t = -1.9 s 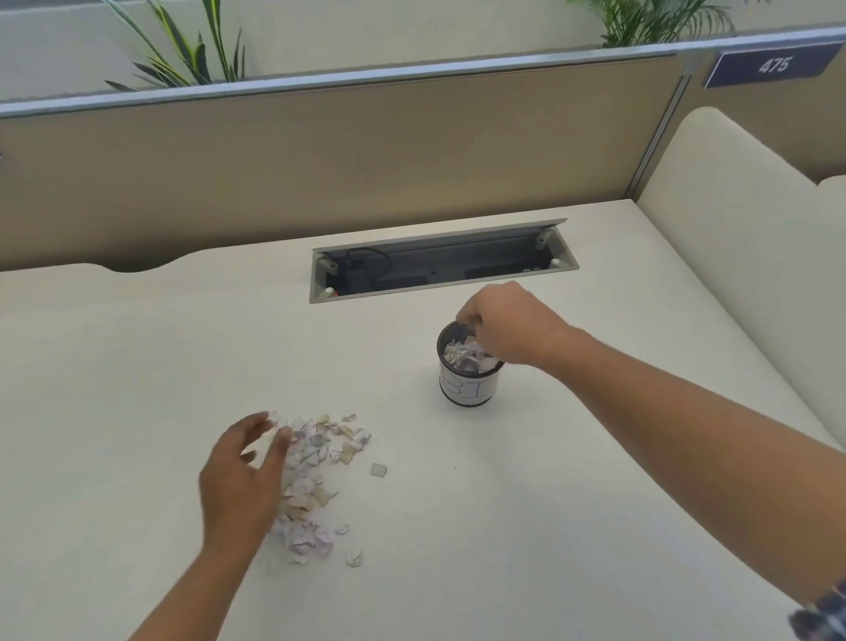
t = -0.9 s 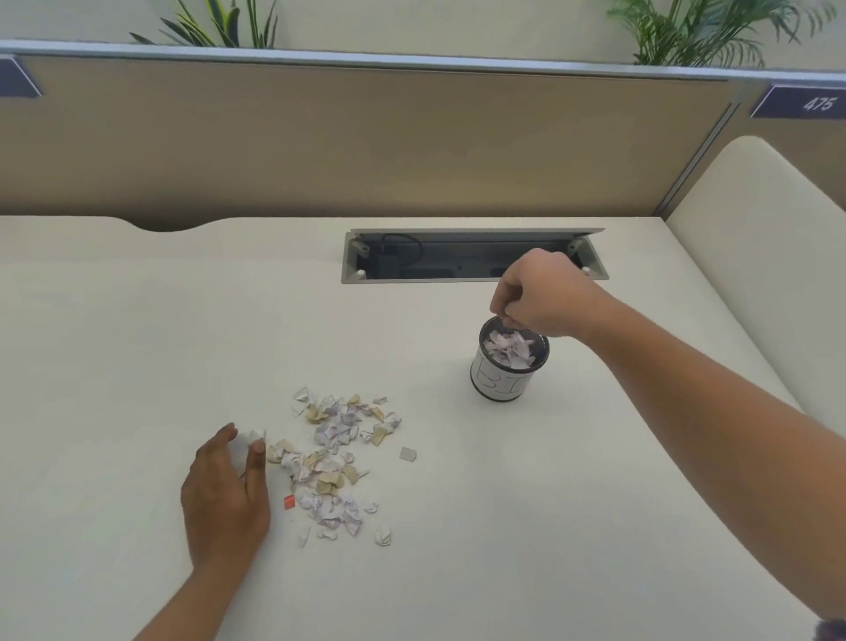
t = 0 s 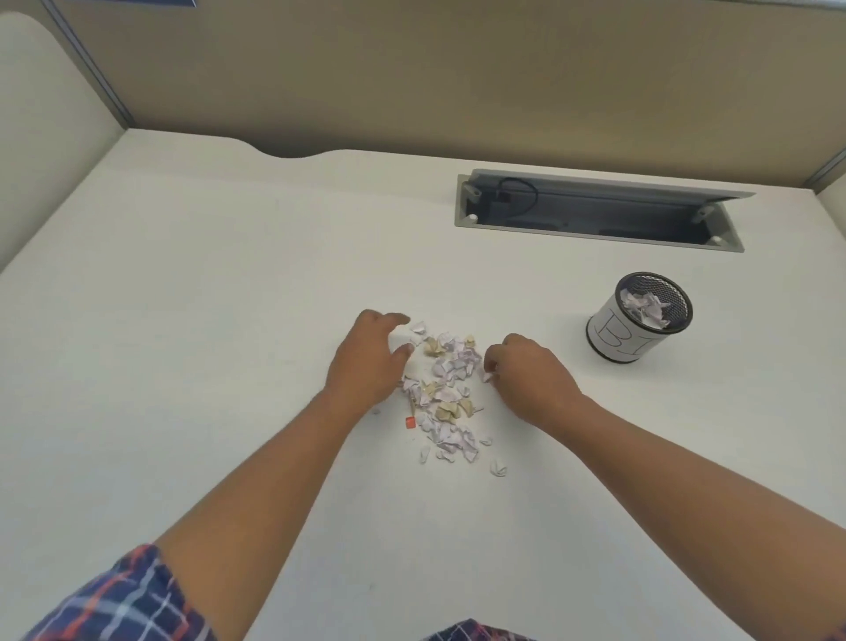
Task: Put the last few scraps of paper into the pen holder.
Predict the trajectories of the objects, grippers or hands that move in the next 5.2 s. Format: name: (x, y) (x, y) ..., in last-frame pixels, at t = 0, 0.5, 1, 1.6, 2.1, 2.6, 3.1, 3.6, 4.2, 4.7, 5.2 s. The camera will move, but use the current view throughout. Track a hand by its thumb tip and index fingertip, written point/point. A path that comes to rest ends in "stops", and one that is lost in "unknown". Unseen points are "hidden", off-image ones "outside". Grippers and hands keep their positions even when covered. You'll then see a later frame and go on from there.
bunch of white and tan paper scraps: (436, 346) (440, 345) (484, 318) (663, 293) (660, 303) (660, 303) hidden hidden hidden hidden hidden
pinch of paper scraps: (489, 374) (491, 394) (506, 387) (603, 398) (682, 305) hidden hidden hidden hidden hidden hidden
bunch of white paper scraps: (451, 437) (451, 437) (451, 437) (451, 437) (451, 437) (451, 437) (451, 437) (451, 437) (451, 437) (444, 415) (468, 429)
left hand: (410, 343)/(405, 317) (435, 352)/(440, 347) (483, 311)/(487, 319) (651, 302)/(666, 280) (643, 291)/(660, 248) (452, 333)/(439, 307) (372, 369)/(356, 358) (370, 405)/(362, 391) (375, 410)/(369, 393) (376, 412)/(370, 393) (432, 398)/(413, 354)
right hand: (506, 372)/(492, 372) (526, 388)/(503, 391) (522, 386)/(505, 387) (627, 398)/(612, 400) (696, 307)/(687, 301) (694, 274)/(669, 273) (646, 299)/(632, 304) (563, 379)/(551, 367) (493, 439)/(481, 439) (447, 417)/(444, 398) (485, 413)/(469, 409)

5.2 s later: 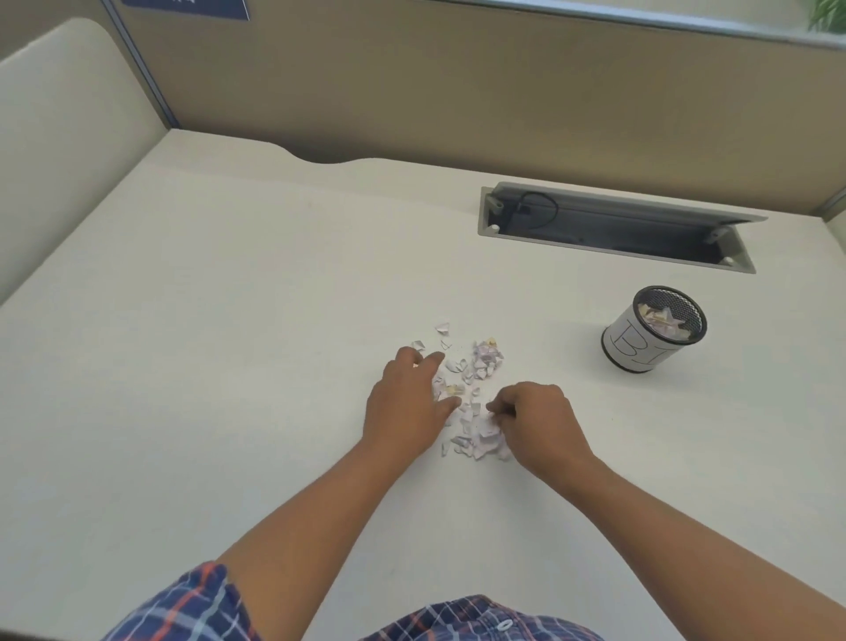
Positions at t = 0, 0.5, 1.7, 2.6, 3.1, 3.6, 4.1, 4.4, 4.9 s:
bunch of white and tan paper scraps: (444, 389) (439, 390) (589, 335) (645, 322) hidden hidden hidden hidden hidden
bunch of white paper scraps: (489, 426) (502, 431) (595, 424) (733, 318) (681, 310) hidden hidden hidden hidden
small bunch of mixed paper scraps: hidden hidden hidden hidden hidden hidden (468, 446) (468, 446) (462, 418)
left hand: (456, 394)/(439, 352) (428, 390)/(441, 390) (628, 335)/(623, 336) (686, 300)/(681, 260) (643, 285)/(636, 273) (585, 329)/(578, 317) (470, 361)/(474, 351) (403, 391)/(396, 365) (396, 416)/(383, 370)
right hand: (507, 411)/(490, 407) (504, 429)/(502, 412) (601, 431)/(597, 427) (724, 315)/(728, 309) (689, 308)/(673, 291) (671, 311)/(662, 305) (695, 286)/(669, 287) (536, 414)/(553, 395) (471, 424)/(463, 421)

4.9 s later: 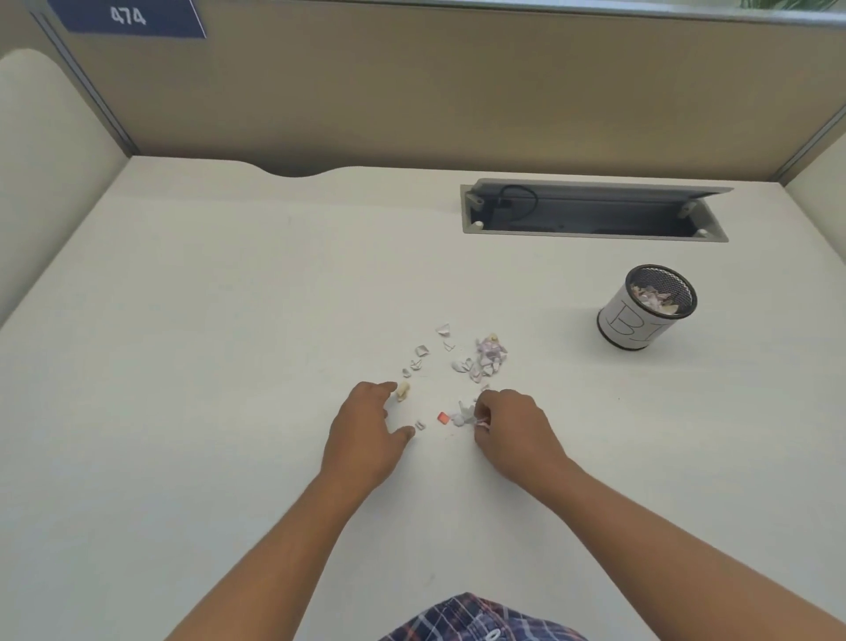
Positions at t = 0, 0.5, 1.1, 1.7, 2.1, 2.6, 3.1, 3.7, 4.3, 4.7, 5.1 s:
small bunch of mixed paper scraps: (476, 416) (486, 389) (437, 409) (506, 385) (626, 370) (709, 311) (676, 274) hidden hidden hidden hidden
pinch of tan paper scraps: (402, 391) (413, 406) (406, 412) (430, 391) (630, 295) (649, 279) hidden hidden hidden hidden hidden
clump of white paper scraps: (489, 354) (489, 354) (489, 354) (489, 354) (489, 354) (489, 354) (489, 354) (489, 354) (492, 353) (491, 362) (508, 352)
pinch of white paper scraps: (416, 359) (416, 359) (416, 359) (416, 359) (416, 359) (416, 359) (416, 359) (416, 359) (416, 359) (417, 358) (435, 353)
left hand: (411, 423)/(392, 379) (408, 404)/(416, 408) (405, 411)/(412, 408) (432, 392)/(439, 389) (638, 298)/(639, 292) (651, 275)/(652, 257) (555, 338)/(546, 322) (491, 384)/(490, 367) (418, 371)/(399, 345) (422, 371)/(412, 335) (433, 356)/(435, 347)
right hand: (486, 422)/(478, 419) (498, 391)/(485, 388) (457, 416)/(444, 420) (514, 393)/(510, 392) (634, 376)/(634, 374) (715, 321)/(719, 316) (692, 256)/(662, 258) (657, 291)/(644, 287) (493, 361)/(482, 333) (505, 354)/(491, 358) (521, 360)/(503, 349)

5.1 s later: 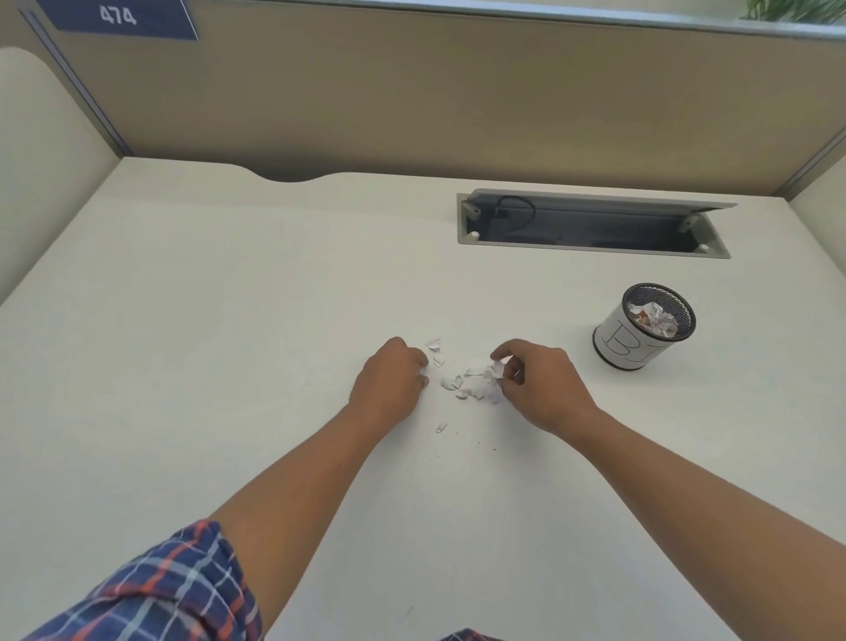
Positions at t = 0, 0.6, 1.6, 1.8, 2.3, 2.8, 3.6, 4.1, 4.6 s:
clump of white paper scraps: (500, 370) (517, 391) (469, 394) (480, 415) (578, 411) (702, 405) (673, 312) hidden hidden
pinch of white paper scraps: (424, 369) (478, 379) (434, 417) (440, 411) (597, 350) (660, 312) hidden hidden hidden
left hand: (421, 373)/(424, 363) (463, 377)/(476, 377) (432, 417)/(444, 418) (441, 409)/(448, 410) (600, 347)/(603, 348) (649, 308)/(655, 281) (519, 402)/(510, 386) (451, 421)/(434, 395) (444, 428)/(440, 408)
right hand: (512, 380)/(493, 368) (523, 392)/(516, 396) (479, 393)/(470, 394) (488, 406)/(484, 407) (592, 418)/(590, 411) (714, 414)/(716, 408) (699, 297)/(668, 284) (560, 418)/(546, 401) (494, 421)/(482, 419)

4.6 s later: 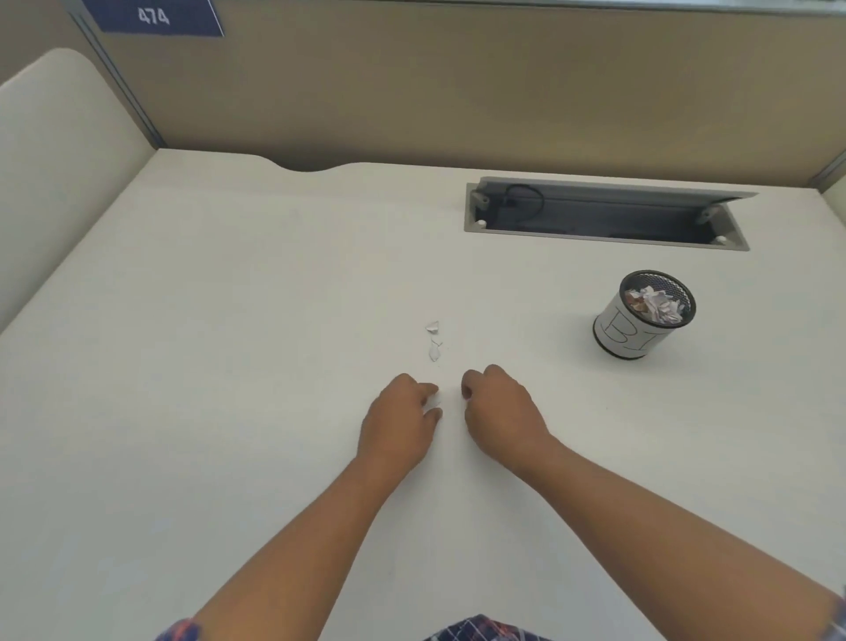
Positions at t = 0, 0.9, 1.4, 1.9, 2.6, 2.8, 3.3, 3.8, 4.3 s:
few tiny white paper scraps: (434, 340) (434, 340) (424, 353) (476, 357) (683, 285) (669, 277) (672, 272) (650, 299) (639, 312)
left hand: (434, 403)/(434, 386) (427, 398)/(426, 396) (416, 392)/(417, 399) (409, 378)/(416, 384) (657, 285)/(663, 284) (636, 279)/(647, 276) (488, 388)/(468, 368) (501, 386)/(471, 372) (498, 384)/(469, 370)
right hand: (483, 400)/(473, 397) (453, 310)/(441, 313) (437, 351)/(430, 359) (477, 363)/(475, 358) (685, 283)/(691, 277) (685, 267)/(670, 267) (685, 278)/(656, 263) (663, 291)/(649, 288) (649, 296)/(630, 299)

